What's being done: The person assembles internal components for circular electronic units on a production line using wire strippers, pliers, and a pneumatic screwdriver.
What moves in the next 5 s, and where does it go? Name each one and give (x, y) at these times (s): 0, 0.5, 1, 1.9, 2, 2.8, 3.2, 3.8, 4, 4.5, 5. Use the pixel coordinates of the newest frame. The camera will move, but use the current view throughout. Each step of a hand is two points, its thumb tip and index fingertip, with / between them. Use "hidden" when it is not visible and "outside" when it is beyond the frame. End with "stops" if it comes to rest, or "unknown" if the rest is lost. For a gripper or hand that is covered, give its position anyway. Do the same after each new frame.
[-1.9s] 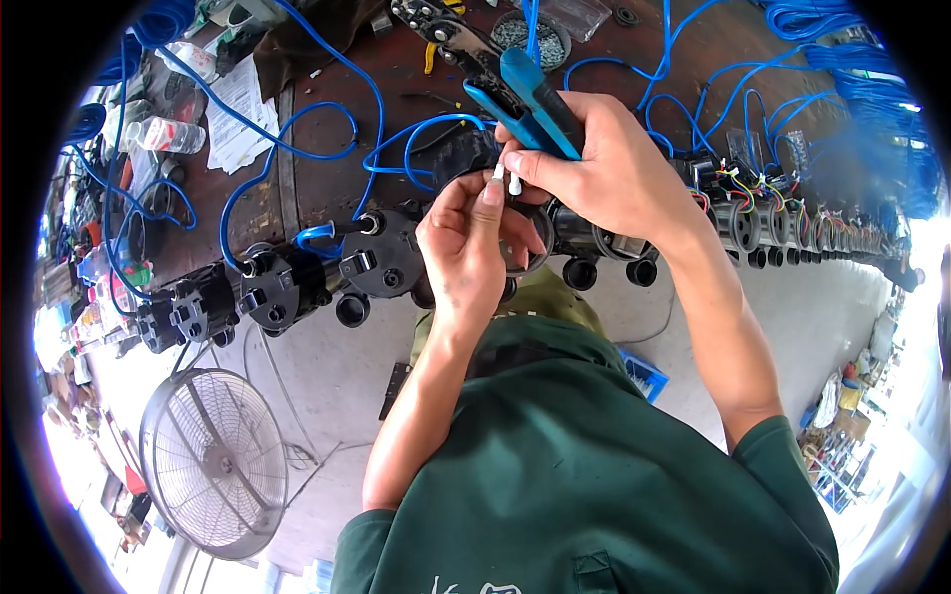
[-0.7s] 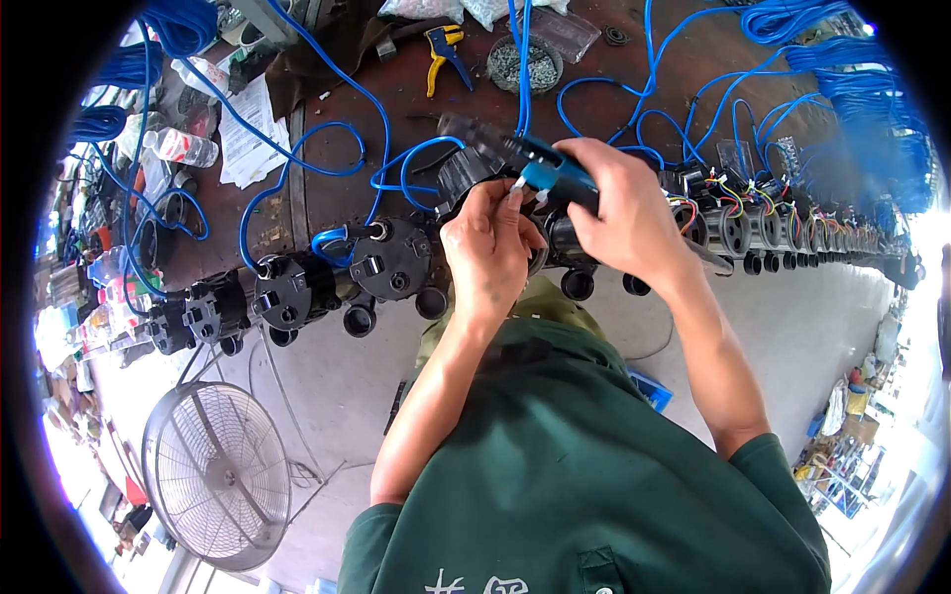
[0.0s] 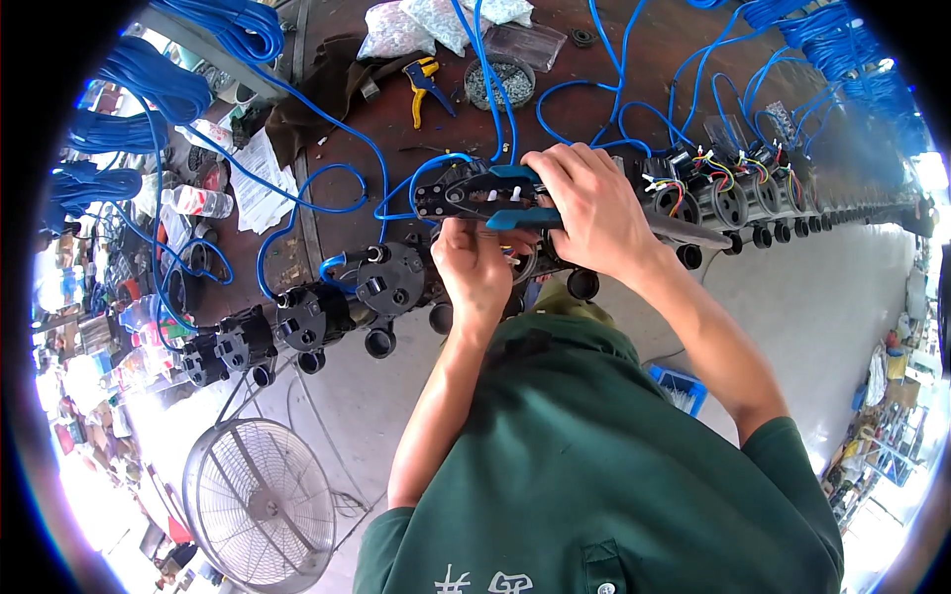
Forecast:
teal-handled crimping pliers: (490, 198) (490, 198) (497, 189) (572, 167) (596, 163) (737, 190) stops
hammer: (676, 230) (676, 230) (676, 230) (676, 230) (676, 230) (676, 230) (605, 295) (400, 408) (466, 420) (523, 378) (588, 317)
black pump cover with blue cable: (391, 279) (391, 279) (391, 279) (391, 279) (391, 279) (391, 279) (428, 260) (415, 251) (435, 262) (416, 264) (377, 280)
left hand: (485, 217)/(499, 207) (494, 210)/(505, 209) (497, 205)/(510, 199) (509, 179)/(514, 178) (507, 178)/(511, 172) (461, 360)/(443, 356) (480, 294)/(472, 308) (468, 309)/(458, 316) (476, 316)/(461, 317) (470, 309)/(452, 310) (458, 324)/(438, 334)
right hand: (556, 210)/(535, 163) (548, 188)/(545, 170) (553, 185)/(551, 166) (601, 200)/(608, 152) (617, 201)/(628, 148) (648, 263)/(668, 212) (643, 316)/(672, 328) (499, 360)/(494, 387) (519, 369)/(515, 393) (544, 357)/(550, 383) (584, 366)/(593, 378)

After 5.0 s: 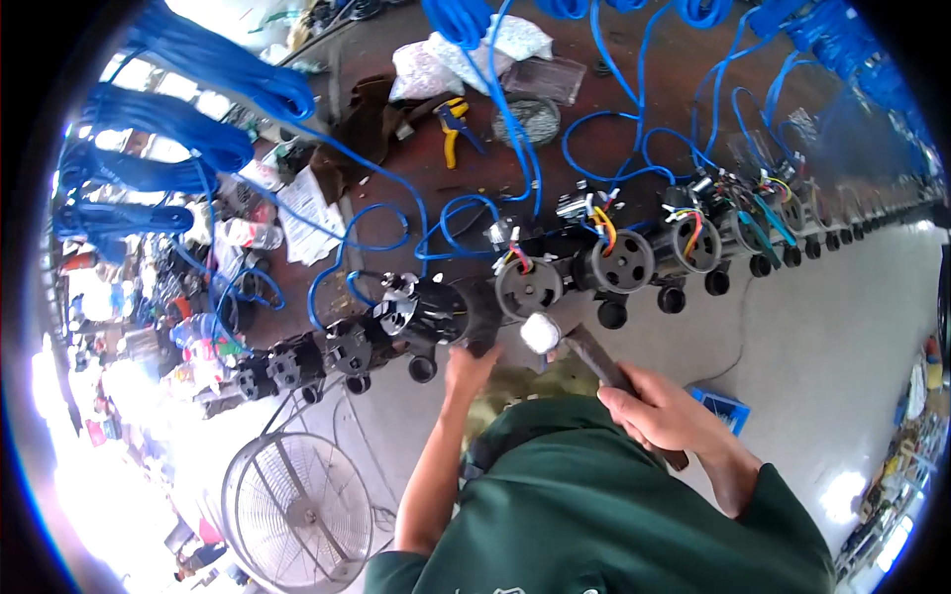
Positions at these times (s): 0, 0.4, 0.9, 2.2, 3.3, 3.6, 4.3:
teal-handled crimping pliers: (755, 212) (755, 212) (755, 212) (755, 212) (501, 222) (471, 233) (474, 277)
hammer: (582, 353) (631, 285) (641, 277) stops
black pump cover with blue cable: (421, 310) (431, 305) (435, 299) (420, 306) (436, 279) (411, 296) (418, 294)
left hand: (496, 351)/(479, 361) (447, 328)/(396, 270) (445, 321)/(427, 262) (450, 340)/(433, 297) (439, 325)/(466, 271) (431, 335)/(437, 285) (420, 317)/(419, 266)
right hand: (600, 393)/(611, 404) (634, 320)/(654, 310) (666, 296)/(688, 293) (764, 223)/(780, 198) (474, 273)/(482, 264) (444, 294)/(454, 273) (452, 324)/(464, 306)

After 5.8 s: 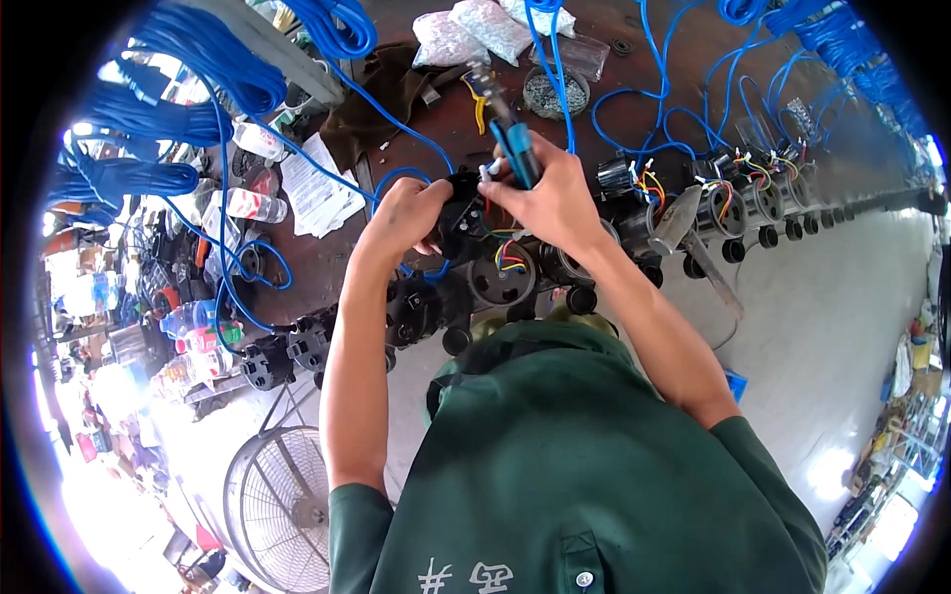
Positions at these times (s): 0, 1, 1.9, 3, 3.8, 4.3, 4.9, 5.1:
teal-handled crimping pliers: (508, 134) (521, 141) (513, 162) (515, 219) (500, 220) stops
left hand: (444, 187)/(444, 218) (505, 237)/(496, 219) (513, 239)/(515, 223) (504, 239)/(493, 230) (504, 230)/(510, 229) (502, 230)/(504, 235) (504, 234)/(500, 241) (500, 235)/(495, 239)
right hand: (484, 187)/(499, 159) (484, 222)/(502, 183) (511, 215)/(515, 194) (552, 254)/(543, 187) (559, 250)/(548, 209) (557, 246)/(548, 218) (553, 238)/(544, 216) (548, 261)/(536, 211)

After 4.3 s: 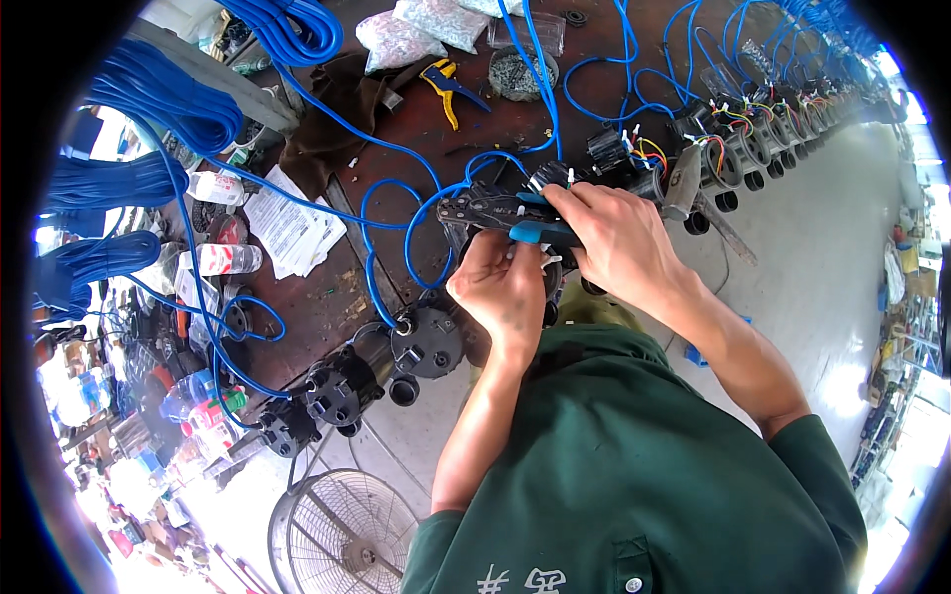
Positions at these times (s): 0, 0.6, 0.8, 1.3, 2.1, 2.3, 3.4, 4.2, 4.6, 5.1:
teal-handled crimping pliers: (513, 215) (514, 218) (514, 222) (516, 222) (570, 194) (578, 191) (573, 170) (542, 203) (525, 209) (527, 205)
left hand: (520, 227)/(524, 232) (523, 231)/(521, 239) (519, 233)/(513, 238) (529, 235)/(516, 234) (530, 215)/(530, 194) (506, 218)/(491, 195) (514, 227)/(513, 216) (542, 224)/(531, 226) (542, 229)/(534, 235) (541, 219)/(534, 227)
right hand: (580, 233)/(567, 205) (574, 225)/(563, 204) (570, 249)/(550, 200) (574, 233)/(557, 205) (558, 233)/(562, 245) (557, 235)/(570, 259) (593, 198)/(591, 172) (605, 239)/(588, 180) (606, 240)/(584, 181) (609, 230)/(593, 181)

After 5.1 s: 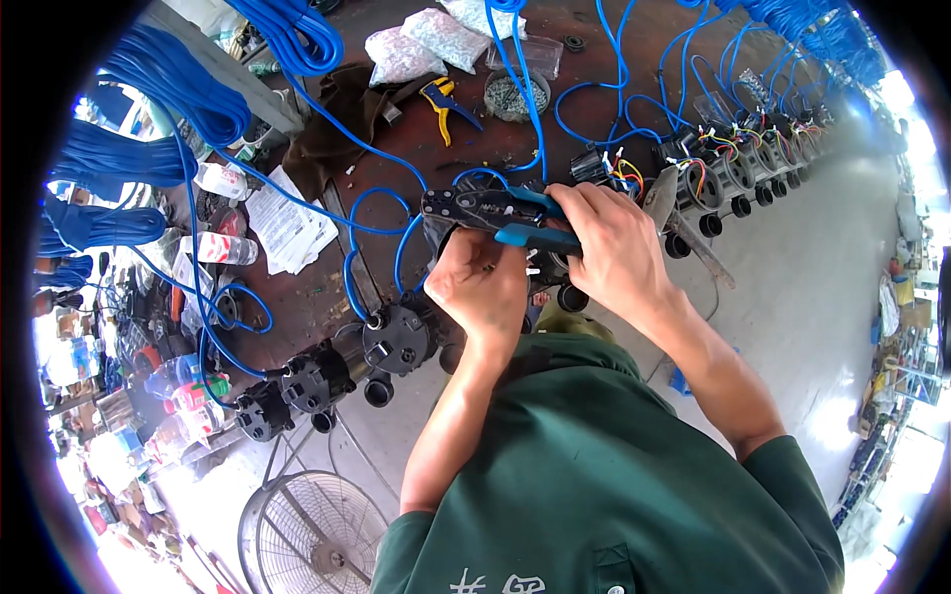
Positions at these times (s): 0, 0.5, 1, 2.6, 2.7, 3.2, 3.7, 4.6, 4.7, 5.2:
teal-handled crimping pliers: (498, 215) (504, 212) (500, 221) (501, 225) (520, 229) (564, 208) (569, 240) (568, 249) stops
hammer: (676, 221) (676, 221) (676, 221) (676, 221) (676, 221) (676, 221) (676, 221) (542, 415) (533, 404) (532, 392)
black pump cover with blue cable: (395, 339) (395, 339) (395, 339) (395, 339) (395, 339) (395, 339) (395, 339) (446, 297) stops
left hand: (509, 228)/(502, 236) (504, 229)/(495, 229) (508, 229)/(503, 234) (511, 239)/(503, 237) (523, 244)/(515, 237) (479, 208)/(469, 198) (472, 370)/(469, 367) (477, 346)/(466, 352) (481, 347)/(466, 355) (477, 345)/(473, 357)
right hand: (576, 243)/(559, 194) (553, 230)/(540, 197) (547, 251)/(538, 201) (531, 255)/(542, 222) (527, 264)/(539, 238) (561, 269)/(576, 214) (555, 287)/(593, 213) (548, 411)/(542, 432) (534, 395)/(533, 418) (533, 384)/(531, 405)

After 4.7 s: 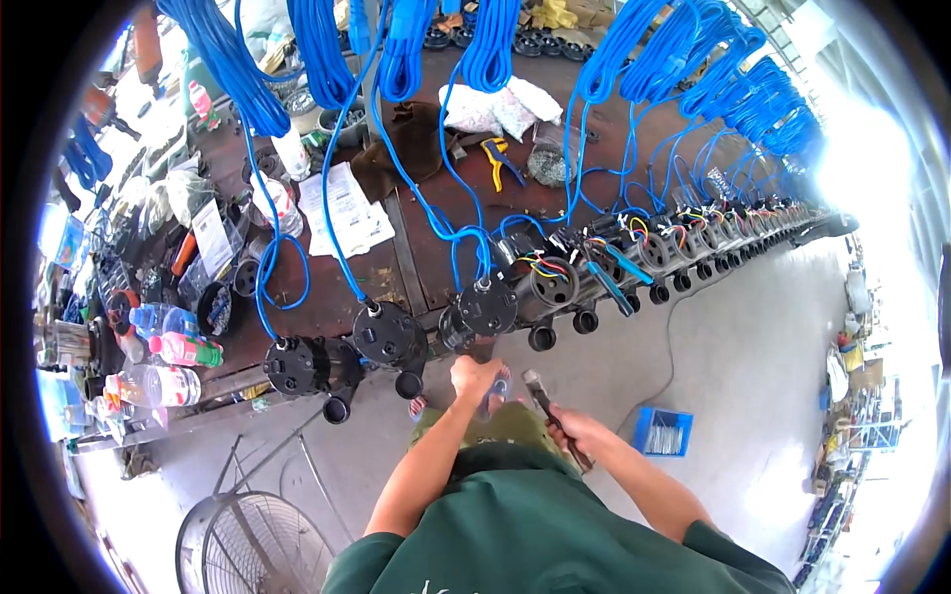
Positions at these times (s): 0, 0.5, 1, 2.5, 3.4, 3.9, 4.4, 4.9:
hammer: (548, 408) (550, 396) (654, 288) (661, 255) stops
black pump cover with blue cable: (487, 306) (484, 303) (424, 281) (466, 231) (477, 212) (460, 230) (475, 280) (474, 300)
cylindrical pump motor body: (468, 331) (467, 329) (447, 327) (507, 299) stops
left hand: (498, 362)/(479, 372) (496, 359)/(488, 372) (470, 372)/(450, 381) (441, 260)/(438, 221) (448, 234)/(473, 185) (437, 238)/(434, 200) (441, 295)/(435, 259) (442, 288)/(451, 272)
right hand: (549, 402)/(546, 424) (547, 391)/(546, 410) (660, 307)/(654, 325) (472, 263)/(467, 286) (469, 232)/(477, 229) (478, 220)/(472, 230) (475, 298)/(473, 261) (456, 287)/(458, 269)

